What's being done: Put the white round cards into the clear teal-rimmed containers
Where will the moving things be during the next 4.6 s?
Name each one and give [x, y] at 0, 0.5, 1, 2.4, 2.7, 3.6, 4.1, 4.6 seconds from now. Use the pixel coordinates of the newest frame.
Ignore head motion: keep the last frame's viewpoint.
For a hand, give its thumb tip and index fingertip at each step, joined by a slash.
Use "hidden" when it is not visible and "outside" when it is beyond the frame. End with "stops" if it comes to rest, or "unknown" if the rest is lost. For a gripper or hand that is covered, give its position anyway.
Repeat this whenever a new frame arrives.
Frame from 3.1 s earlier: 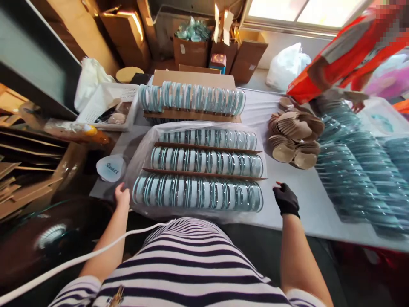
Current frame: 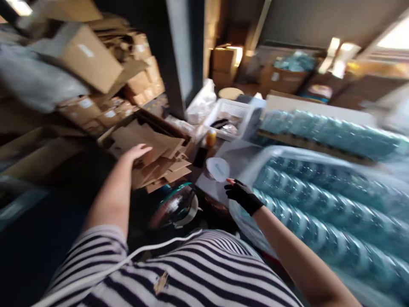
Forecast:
left hand: [150, 150]/[146, 147] [267, 197]/[260, 178] [246, 197]/[243, 197] [254, 191]/[251, 186] [257, 190]/[254, 186] [264, 201]/[263, 191] [266, 202]/[267, 192] [277, 215]/[280, 201]
right hand: [230, 182]/[227, 180] [373, 249]/[374, 244] outside/[407, 282] [258, 185]/[255, 184] [257, 198]/[256, 198] [270, 192]/[265, 190] [270, 223]/[266, 224] [284, 200]/[280, 199]

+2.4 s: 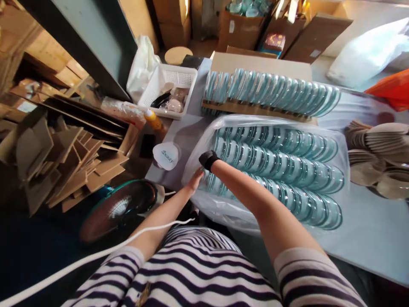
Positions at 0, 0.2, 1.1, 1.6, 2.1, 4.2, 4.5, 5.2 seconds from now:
left hand: [203, 171]/[203, 165] [204, 169]/[205, 164] [212, 178]/[212, 168] [213, 179]/[214, 168] [224, 188]/[226, 175] [246, 200]/[254, 186] [246, 200]/[254, 186] [258, 204]/[269, 191]
right hand: [205, 164]/[203, 163] [204, 178]/[205, 176] [217, 168]/[215, 166] [218, 198]/[217, 197] [229, 173]/[228, 172] [254, 177]/[252, 175] [255, 202]/[253, 200] [266, 180]/[266, 178]

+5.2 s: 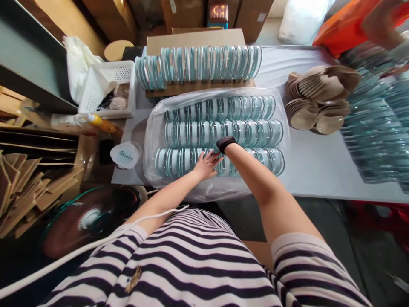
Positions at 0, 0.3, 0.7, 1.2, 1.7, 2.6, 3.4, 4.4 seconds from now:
left hand: [216, 172]/[222, 158] [216, 172]/[222, 158] [224, 170]/[229, 156] [227, 171]/[232, 157] [224, 157]/[229, 151] [244, 170]/[243, 155] [255, 171]/[256, 157] [263, 173]/[269, 159]
right hand: [219, 149]/[220, 148] [226, 176]/[225, 175] [235, 159]/[235, 159] [238, 168]/[238, 168] [234, 188]/[234, 180] [247, 160]/[245, 158] [256, 152]/[255, 149] [271, 153]/[270, 152]

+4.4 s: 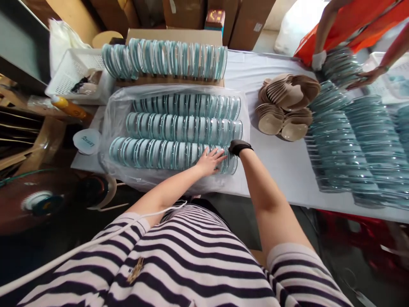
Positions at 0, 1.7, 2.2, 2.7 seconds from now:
stack of white round cards: [88, 141] [88, 141] [108, 138] [107, 137]
left hand: [218, 169]/[226, 156] [121, 146]/[115, 135] [100, 147]/[92, 139] [101, 144]/[95, 138]
right hand: [230, 150]/[231, 150] [185, 165]/[185, 157] unknown

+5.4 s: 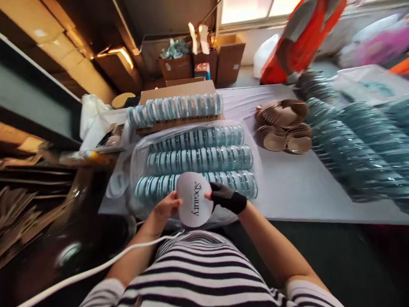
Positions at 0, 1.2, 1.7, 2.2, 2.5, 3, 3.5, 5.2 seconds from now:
stack of white round cards: [194, 199] [209, 187] [209, 171] [248, 160] [244, 162] [246, 161] [250, 163] [233, 163]
white round card: hidden hidden [220, 169] [262, 200] [251, 187] hidden hidden hidden
left hand: [186, 199]/[192, 193] [204, 185]/[203, 173] [209, 176]/[208, 168] [240, 164]/[241, 162] [238, 166]/[238, 164] [240, 166]/[240, 165] [244, 168]/[242, 165] [231, 169]/[229, 165]
right hand: [201, 193]/[198, 191] [229, 175]/[234, 173] [227, 182]/[231, 176] [272, 208]/[273, 210] [257, 192]/[259, 194] [251, 193]/[249, 195] [266, 174]/[267, 171] unknown

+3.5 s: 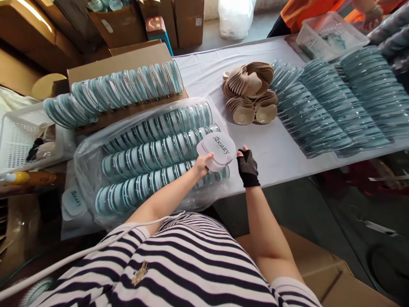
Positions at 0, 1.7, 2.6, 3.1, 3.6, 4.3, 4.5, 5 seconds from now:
stack of white round cards: [216, 150] [202, 153] [189, 152] [188, 153] [190, 154] [176, 155] stops
white round card: hidden hidden hidden hidden hidden [200, 193] [192, 183] hidden
left hand: [214, 154]/[213, 149] [201, 157]/[199, 152] [188, 156]/[188, 151] [187, 156]/[188, 152] [188, 158]/[188, 153] [175, 157]/[174, 152] stops

